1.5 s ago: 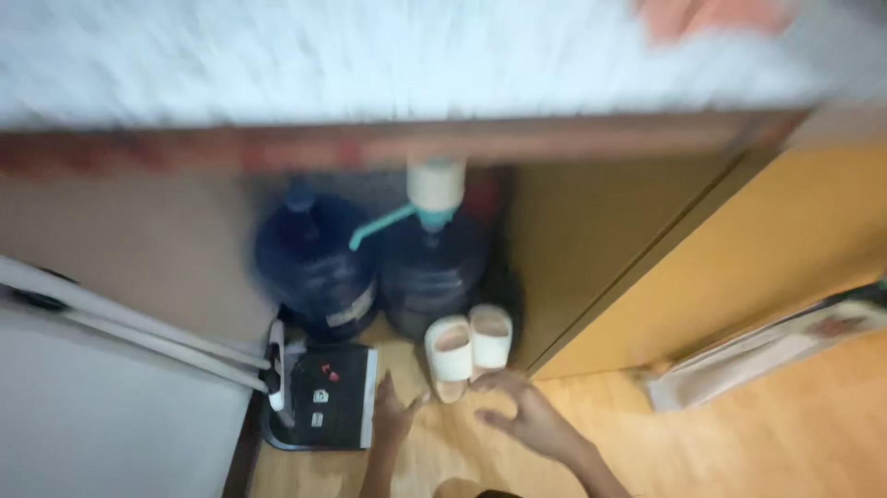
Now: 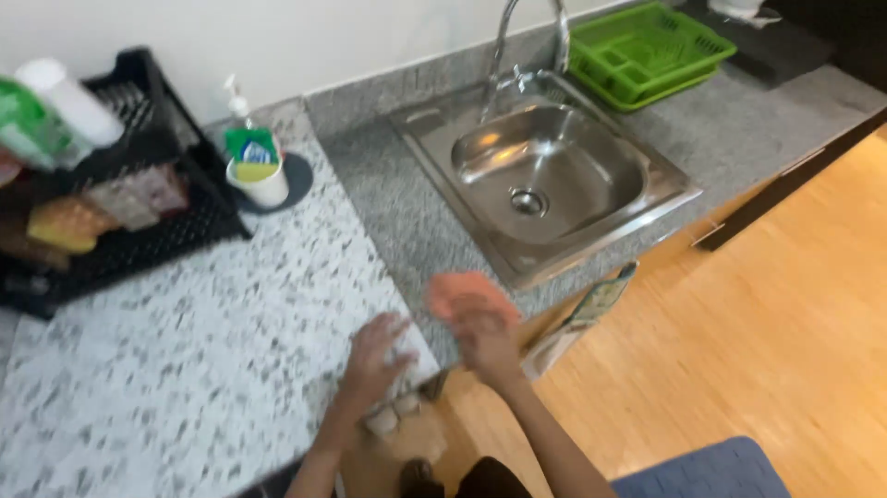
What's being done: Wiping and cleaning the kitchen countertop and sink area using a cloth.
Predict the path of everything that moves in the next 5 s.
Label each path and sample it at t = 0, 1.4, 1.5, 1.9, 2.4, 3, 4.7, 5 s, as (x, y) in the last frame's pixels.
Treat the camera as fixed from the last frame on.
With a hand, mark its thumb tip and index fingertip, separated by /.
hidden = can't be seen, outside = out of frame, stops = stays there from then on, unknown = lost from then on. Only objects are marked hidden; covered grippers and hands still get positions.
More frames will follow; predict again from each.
orange cloth: (468, 297) (551, 182) (549, 171) (533, 166) (533, 147) (562, 152) (543, 206) (540, 161)
chrome faucet handle: (518, 79) (529, 55) (526, 53) (531, 64) (525, 50) (525, 50) (517, 45) (522, 62)
left hand: (412, 355)/(407, 322) (564, 144)/(555, 162) (564, 136)/(561, 149) (535, 133)/(531, 131) (547, 89)/(547, 95) (587, 120)/(585, 118) (531, 167)/(535, 188) (543, 123)/(541, 138)
right hand: (459, 327)/(452, 310) (515, 59)/(512, 79) (510, 61)/(510, 75) (503, 72)/(503, 89) (543, 134)/(533, 125) (550, 148)/(546, 147) (510, 53)/(510, 66) (552, 147)/(521, 143)

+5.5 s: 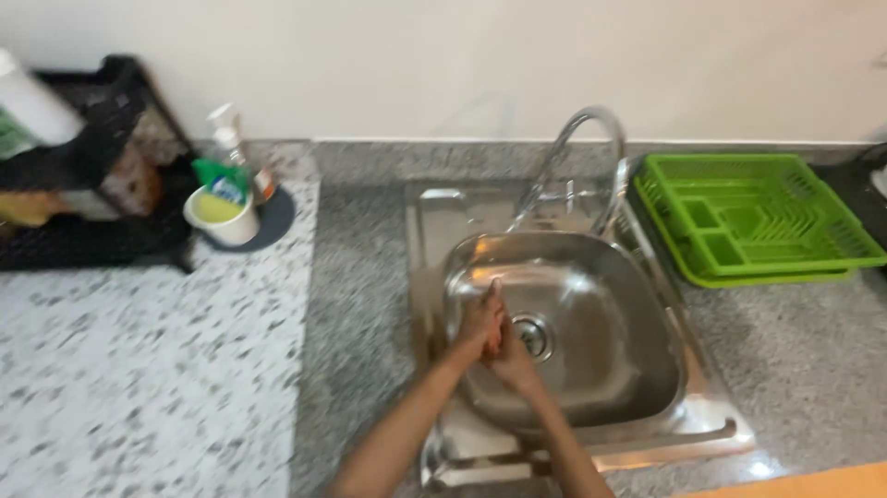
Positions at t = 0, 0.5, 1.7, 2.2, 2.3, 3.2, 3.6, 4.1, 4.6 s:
orange cloth: (495, 336) (326, 398) (192, 388) (167, 331) (117, 421) outside outside outside outside
left hand: (495, 292)/(502, 314) (303, 384)/(312, 388) (108, 480)/(55, 451) (96, 465)/(70, 434) (91, 465)/(67, 435) outside/(40, 493) outside outside outside/(11, 458)
right hand: (479, 359)/(499, 318) (367, 379)/(369, 382) (166, 352)/(166, 345) (156, 327)/(179, 325) (113, 467)/(103, 414) (55, 475)/(93, 458) (216, 482)/(252, 451) (301, 469)/(349, 439) (294, 479)/(343, 438)

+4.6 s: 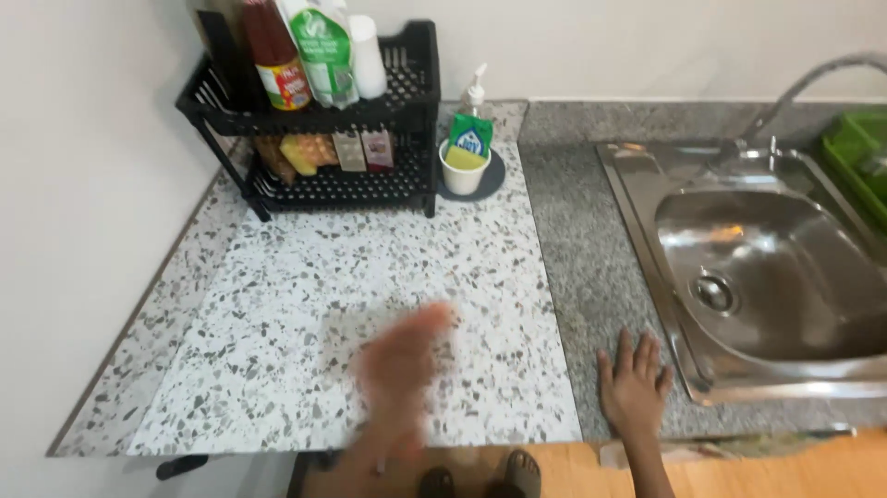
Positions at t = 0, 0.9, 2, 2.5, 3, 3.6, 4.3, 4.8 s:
orange cloth: (405, 349) (209, 315) (512, 370) (587, 317) (633, 309) (666, 384) (694, 329) (639, 210)
left hand: (433, 325)/(435, 308) (233, 304)/(217, 273) (461, 352)/(446, 327) (428, 382)/(409, 343) (428, 383)/(406, 351) (412, 389)/(400, 356) unknown
right hand: (602, 353)/(627, 328) (600, 358)/(625, 336) (507, 383)/(518, 346) (564, 298)/(550, 301) (609, 294)/(631, 272) (662, 367)/(682, 336) (677, 320)/(699, 294) (616, 224)/(622, 204)

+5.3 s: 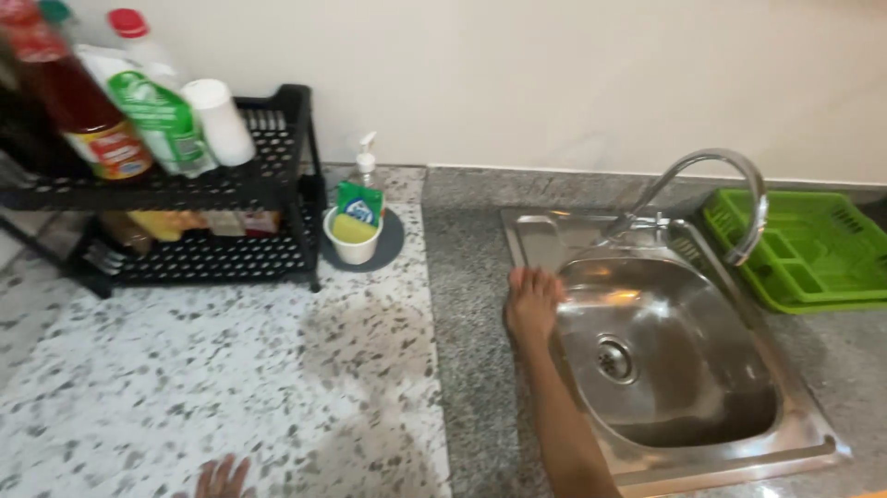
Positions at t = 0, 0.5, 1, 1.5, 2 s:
orange cloth: (535, 288) (411, 380) (330, 380) (391, 448) outside
left hand: (255, 484)/(246, 454) (229, 493)/(223, 457) outside/(193, 458) outside/(171, 461) outside/(178, 457)
right hand: (513, 284)/(530, 268) (402, 397)/(389, 385) (315, 410)/(317, 369) (424, 400)/(436, 383) outside/(321, 470)

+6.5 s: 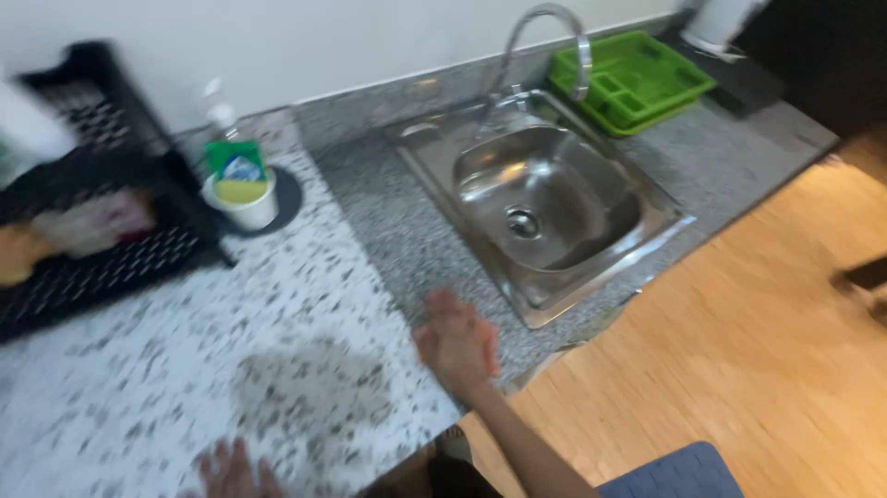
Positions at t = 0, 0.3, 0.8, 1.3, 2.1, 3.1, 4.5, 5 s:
orange cloth: (467, 344) (470, 386) (279, 447) (293, 398) (228, 386) outside outside outside
left hand: (261, 459)/(236, 439) (271, 461)/(244, 436) (267, 462)/(254, 430) (320, 387)/(310, 358) (232, 381)/(230, 375) outside outside (178, 486)/(224, 481)
right hand: (429, 333)/(429, 309) (435, 385)/(419, 375) (274, 425)/(260, 398) (390, 355)/(406, 323) (388, 354)/(401, 314) (392, 355)/(406, 316) (385, 362)/(397, 321) (385, 364)/(397, 323)

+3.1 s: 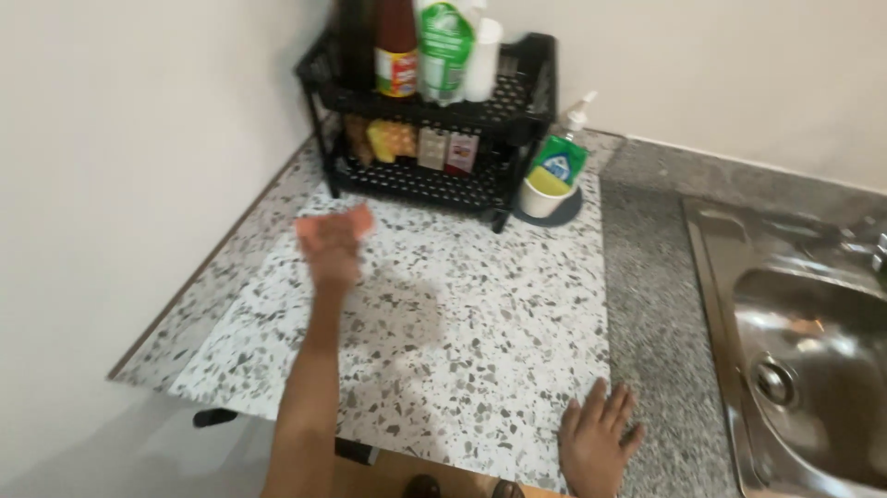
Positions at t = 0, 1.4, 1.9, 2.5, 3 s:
orange cloth: (334, 228) (320, 298) (423, 393) (402, 368) (381, 349)
left hand: (300, 236)/(332, 224) (353, 303)/(356, 299) (437, 358)/(459, 379) (393, 335)/(404, 311) (408, 358)/(390, 327)

